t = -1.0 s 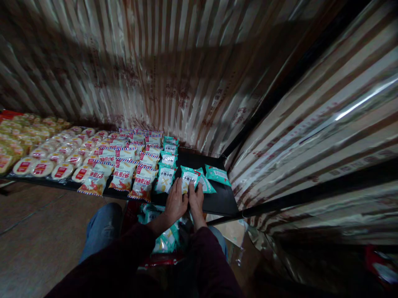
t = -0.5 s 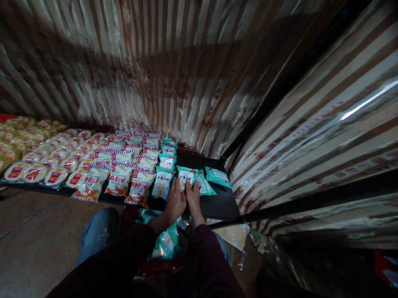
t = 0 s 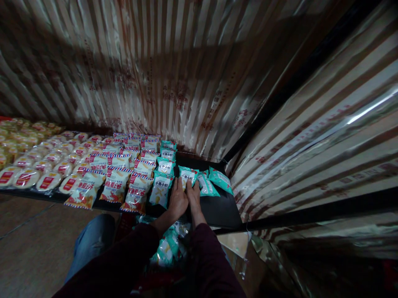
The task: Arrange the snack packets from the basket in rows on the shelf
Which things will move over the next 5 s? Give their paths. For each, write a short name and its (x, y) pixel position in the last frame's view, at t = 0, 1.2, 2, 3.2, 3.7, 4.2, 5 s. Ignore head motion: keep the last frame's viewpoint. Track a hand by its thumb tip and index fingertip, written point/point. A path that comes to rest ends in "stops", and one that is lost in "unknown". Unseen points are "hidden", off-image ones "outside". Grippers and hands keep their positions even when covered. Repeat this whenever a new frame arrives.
teal and white snack packet: (187, 178) (189, 164) (187, 157) (182, 152) (182, 153) (183, 155) (182, 157)
teal and white snack packet: (207, 185) (207, 185) (207, 185) (207, 185) (207, 185) (207, 185) (201, 175)
left hand: (183, 192)/(180, 178) (195, 170)/(192, 166) unknown
right hand: (190, 180)/(190, 179) (189, 164)/(190, 165) (185, 164)/(194, 159) (179, 159)/(177, 160) unknown

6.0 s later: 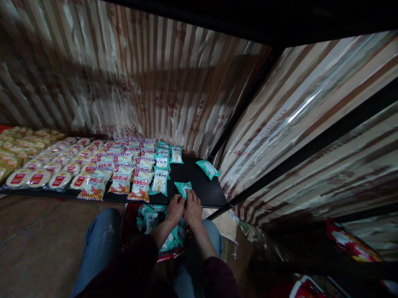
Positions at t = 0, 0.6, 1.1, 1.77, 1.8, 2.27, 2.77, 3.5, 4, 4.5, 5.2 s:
teal and white snack packet: (184, 191) (191, 196) (184, 199) (184, 202) (184, 202) (185, 200) (187, 199) (188, 193) (180, 194) (181, 196) (183, 198)
left hand: (183, 198)/(184, 197) (188, 206)/(187, 196) (185, 211)/(184, 197) (180, 211)/(181, 199) (180, 211)/(181, 199) (178, 207)/(181, 198) (176, 207)/(181, 198) (187, 202)/(183, 194) (184, 202)/(182, 199) (180, 201)/(181, 198) (182, 203)/(182, 200)
right hand: (185, 201)/(187, 190) (193, 206)/(191, 196) (190, 204)/(188, 202) (189, 205)/(188, 200) (189, 205)/(188, 200) (191, 204)/(191, 200) (191, 203)/(190, 197) (195, 201)/(193, 193) (185, 207)/(183, 198) (190, 206)/(192, 199) (195, 207)/(194, 201)

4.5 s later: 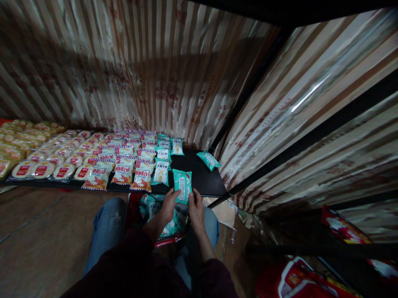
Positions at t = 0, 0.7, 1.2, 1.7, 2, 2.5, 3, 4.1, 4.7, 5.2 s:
teal and white snack packet: (182, 185) (184, 187) (183, 187) (185, 186) (189, 185) (189, 185) (188, 183) (185, 163) (183, 155) (181, 152)
left hand: (181, 190)/(182, 188) (183, 192)/(183, 189) (182, 192)/(182, 188) (181, 191)/(181, 186) (181, 190)/(184, 186) (183, 196)/(187, 188) (182, 196)/(184, 186) (183, 177)/(183, 167) (183, 166)/(181, 158) (184, 164)/(180, 156)
right hand: (190, 194)/(193, 188) (195, 196)/(194, 190) (194, 197)/(192, 191) (193, 195)/(193, 189) (192, 194)/(193, 187) (191, 193)/(190, 187) (192, 189)/(195, 183) (190, 167)/(188, 166) (189, 158)/(185, 159) (187, 156)/(185, 155)

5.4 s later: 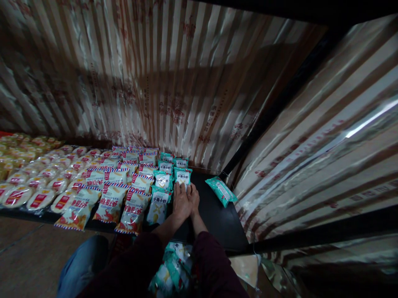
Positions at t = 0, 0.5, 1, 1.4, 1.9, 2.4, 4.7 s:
left hand: (187, 193)/(185, 184) (187, 193)/(184, 183) (186, 191)/(184, 179) (186, 192)/(185, 182) (188, 195)/(187, 185) (186, 213)/(188, 204) (138, 273)/(138, 262)
right hand: (188, 187)/(187, 184) (189, 181)/(192, 177) (182, 182)/(180, 180) (187, 183)/(188, 179) (190, 196)/(192, 189) (189, 214)/(188, 203) (154, 264)/(155, 251)

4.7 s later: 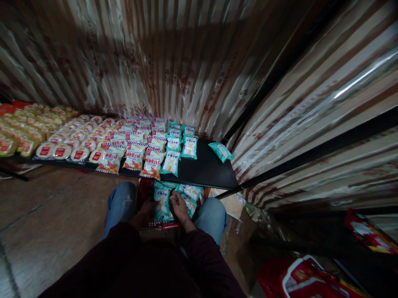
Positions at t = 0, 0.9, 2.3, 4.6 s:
teal and white snack packet: (162, 203) (174, 203) (184, 194) (184, 190)
left hand: (161, 201)/(159, 197) (171, 195)/(172, 196) (180, 192)/(180, 186) (176, 186)/(182, 181)
right hand: (172, 196)/(171, 191) (182, 198)/(178, 197) (195, 193)/(193, 184) (188, 197)/(191, 187)

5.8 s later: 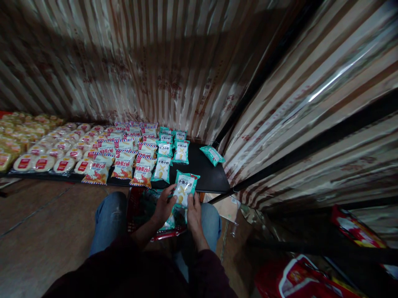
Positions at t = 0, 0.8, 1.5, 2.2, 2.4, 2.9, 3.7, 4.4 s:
teal and white snack packet: (184, 189) (187, 171) (185, 162) (184, 162) (184, 162) (182, 163) (182, 163) (181, 166)
left hand: (177, 197)/(176, 187) (180, 179)/(182, 170) (183, 171)/(180, 162) (183, 173)/(178, 162) (183, 173)/(180, 161) (183, 173)/(180, 162) (184, 176)/(182, 163) (183, 198)/(185, 186)

